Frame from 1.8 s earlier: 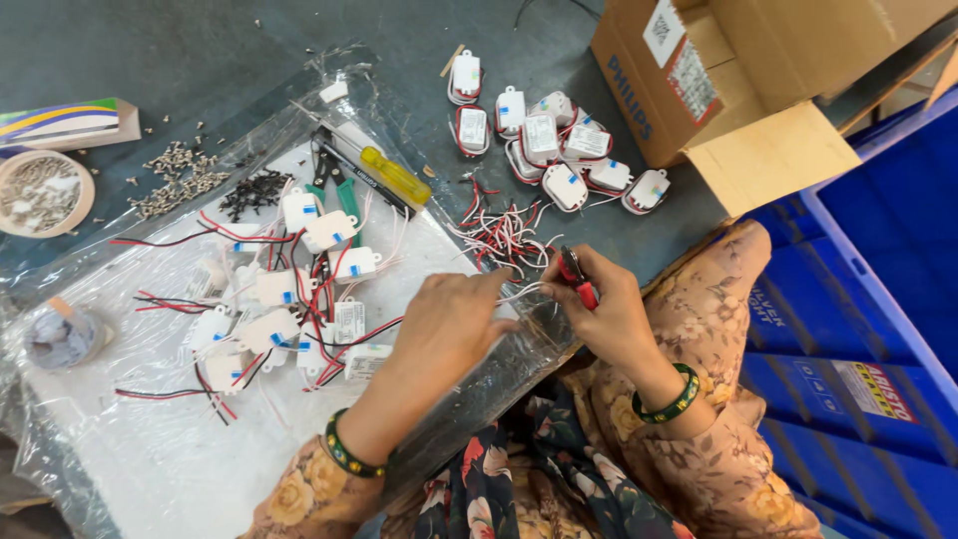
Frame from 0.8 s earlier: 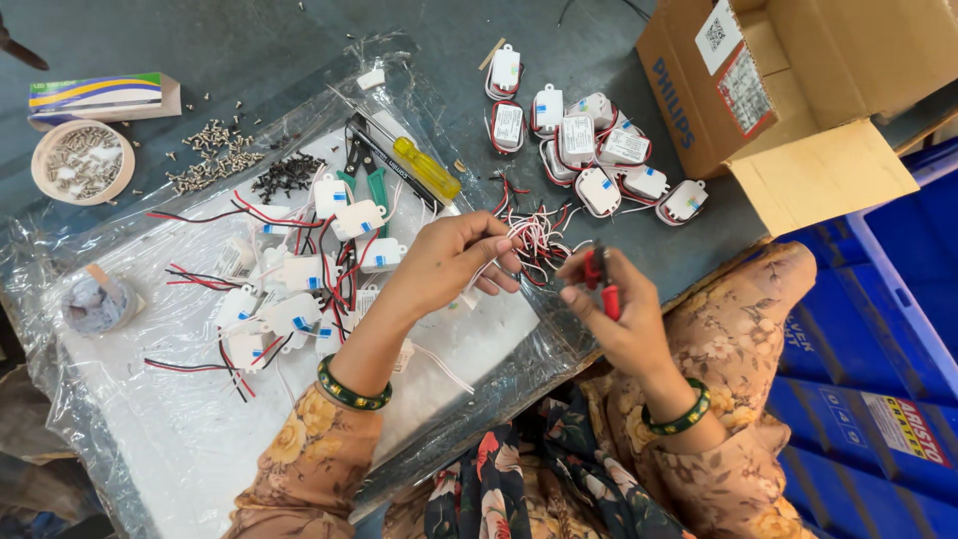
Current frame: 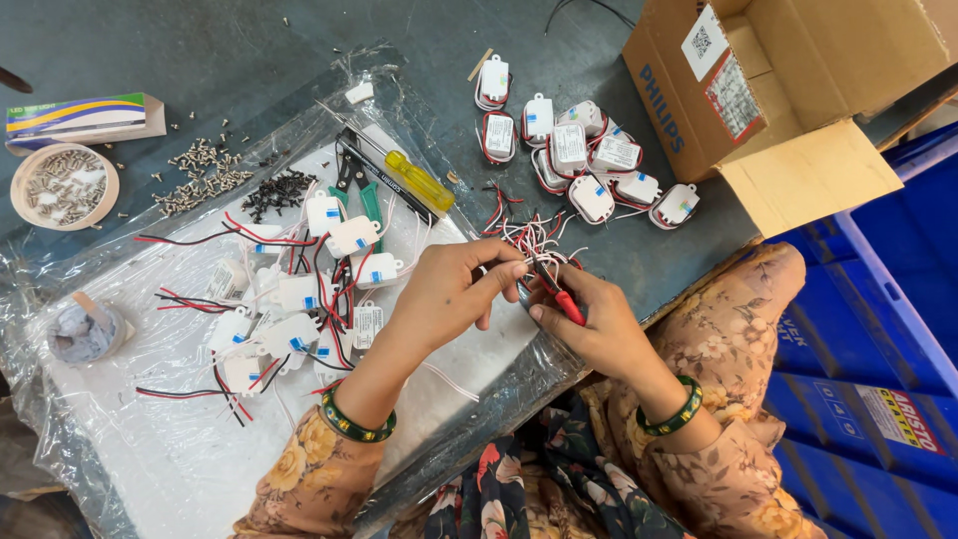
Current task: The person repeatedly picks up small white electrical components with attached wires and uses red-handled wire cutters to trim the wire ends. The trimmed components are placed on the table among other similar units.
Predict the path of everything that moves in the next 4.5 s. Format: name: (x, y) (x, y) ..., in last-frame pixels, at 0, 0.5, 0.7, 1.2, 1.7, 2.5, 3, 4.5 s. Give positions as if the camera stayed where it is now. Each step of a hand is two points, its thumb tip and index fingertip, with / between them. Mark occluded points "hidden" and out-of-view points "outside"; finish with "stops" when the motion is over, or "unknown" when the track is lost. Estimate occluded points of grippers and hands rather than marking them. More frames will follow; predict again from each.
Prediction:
red-handled wire cutters: (560, 296) (560, 295) (554, 289) (567, 266) (612, 309) (592, 282) (601, 273) (576, 299)
white wired component: hidden hidden hidden (474, 297) (538, 270) (478, 323) (455, 343) (470, 340)
left hand: (521, 269)/(523, 276) (520, 267)/(525, 266) (518, 263)/(519, 263) (484, 220)/(498, 219) (428, 183)/(452, 174) (527, 291)/(537, 266) (538, 278)/(544, 295) (523, 262)/(528, 275)
right hand: (536, 313)/(535, 283) (537, 313)/(539, 296) (534, 312)/(542, 303) (538, 291)/(540, 289) (592, 346)/(582, 325) (565, 297)/(565, 291) (572, 284)/(572, 278) (568, 318)/(570, 279)

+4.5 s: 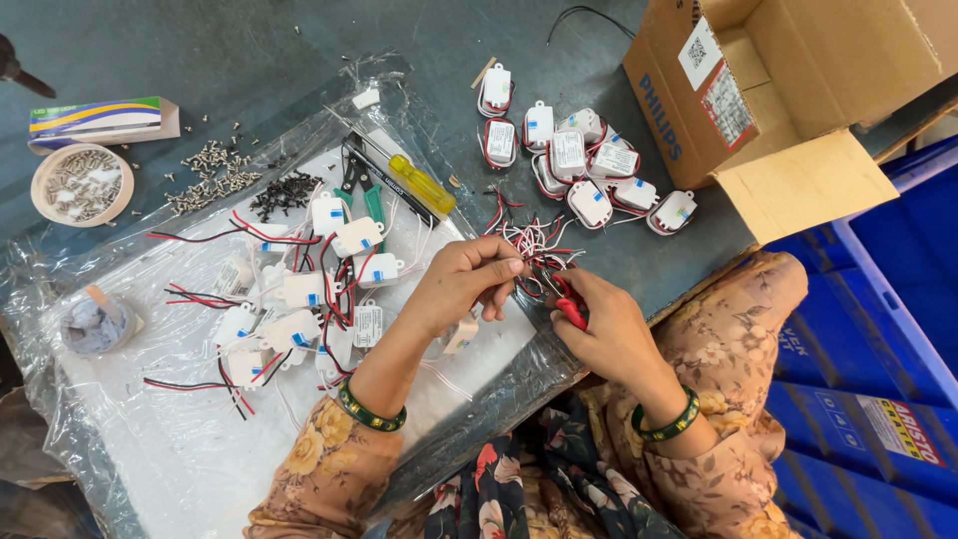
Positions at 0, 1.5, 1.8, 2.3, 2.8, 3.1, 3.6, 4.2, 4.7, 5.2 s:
red-handled wire cutters: (566, 299) (775, 283) (744, 285) (704, 274) (634, 278) (598, 256) (587, 276) (633, 268) (683, 255) (706, 247)
white wired component: (615, 160) (615, 160) (587, 173) (531, 199) (515, 275) (528, 273) (529, 286) (537, 295) (558, 275) (547, 238)
left hand: (515, 262)/(519, 275) (577, 223)/(570, 178) (648, 178)/(673, 144) (559, 235)/(549, 188) (541, 308)/(528, 257) (557, 304)/(548, 243) (553, 310)/(536, 249) (548, 319)/(553, 267) (527, 281)/(518, 240) (446, 217)/(445, 223)
right hand: (558, 317)/(561, 280) (743, 274)/(738, 271) (712, 282)/(710, 265) (663, 289)/(668, 270) (591, 290)/(603, 280) (560, 284)/(567, 259) (560, 285)/(567, 265) (593, 273)/(604, 259) (636, 260)/(648, 249) (656, 246)/(668, 240)

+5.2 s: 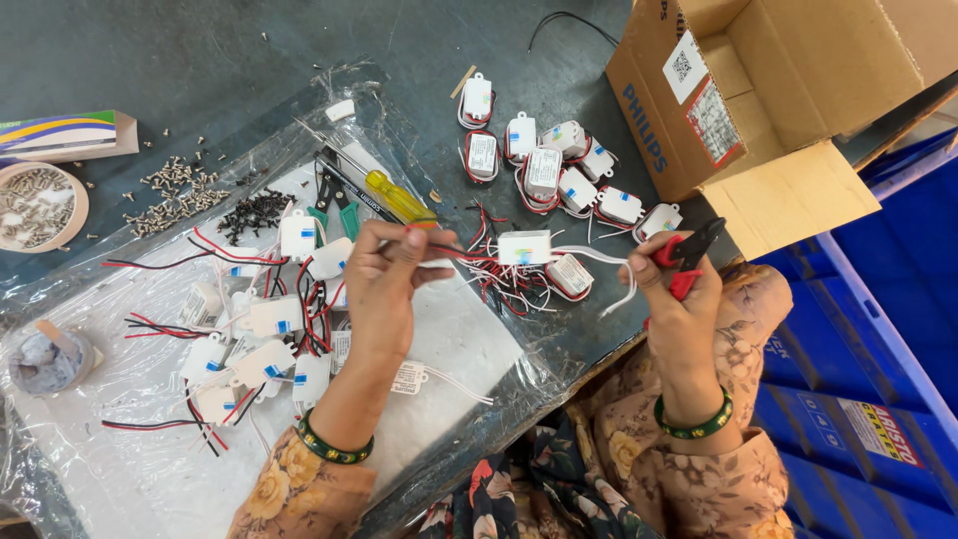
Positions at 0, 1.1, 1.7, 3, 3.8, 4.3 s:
red-handled wire cutters: (684, 259) (528, 317) (584, 302) (659, 272) (632, 278) (590, 285)
white wired component: (524, 249) (466, 325) (450, 271) (508, 271) (486, 297) hidden
left hand: (418, 235)/(417, 241) (387, 251)/(392, 249) (324, 216)/(347, 212) (361, 219)/(373, 222) (361, 241)/(362, 253) (553, 317)/(548, 300)
right hand: (634, 259)/(646, 252) (496, 342)/(500, 330) (548, 311)/(548, 301) (620, 286)/(629, 276) (598, 297)/(605, 282) (561, 308)/(563, 298)

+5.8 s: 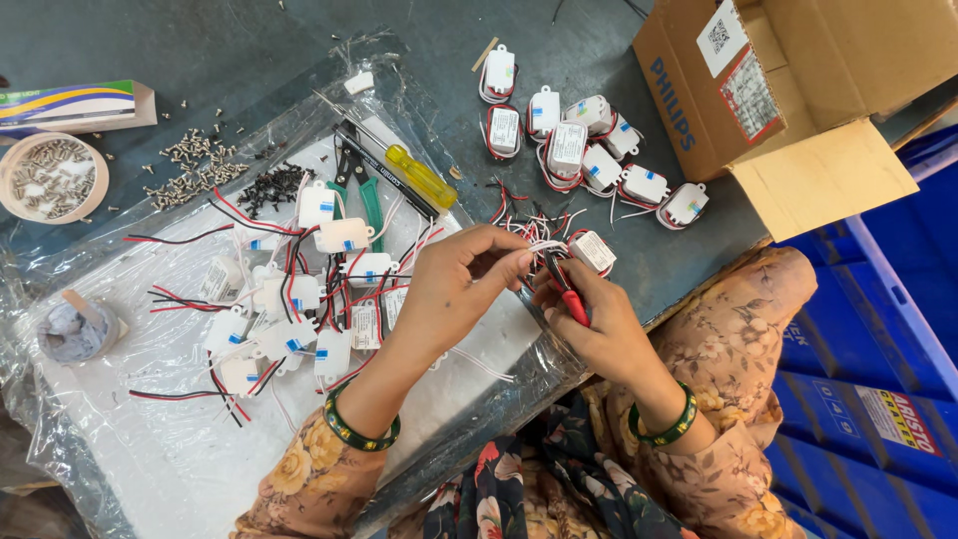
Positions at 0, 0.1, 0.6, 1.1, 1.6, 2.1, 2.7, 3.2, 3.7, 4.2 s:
red-handled wire cutters: (566, 290) (566, 290) (560, 282) (570, 268) (542, 289) (558, 273) (581, 275) (651, 243) (559, 289) (556, 287)
white wired component: hidden hidden hidden (469, 272) (455, 244) (427, 298) hidden hidden hidden hidden
left hand: (526, 261)/(529, 250) (526, 262)/(529, 252) (522, 254)/(521, 247) (464, 205)/(472, 203) (335, 169)/(352, 162) (408, 211)/(407, 192) (531, 290)/(525, 302) (489, 239)/(504, 241) (515, 263)/(522, 257) (516, 268)/(523, 258)
right hand: (555, 314)/(542, 278) (554, 314)/(540, 278) (539, 308)/(545, 292) (539, 287)/(540, 275) (511, 314)/(512, 303) (532, 288)/(531, 280) (546, 281)/(553, 277) (604, 248)/(616, 227) (541, 301)/(544, 262) (542, 301)/(542, 263)

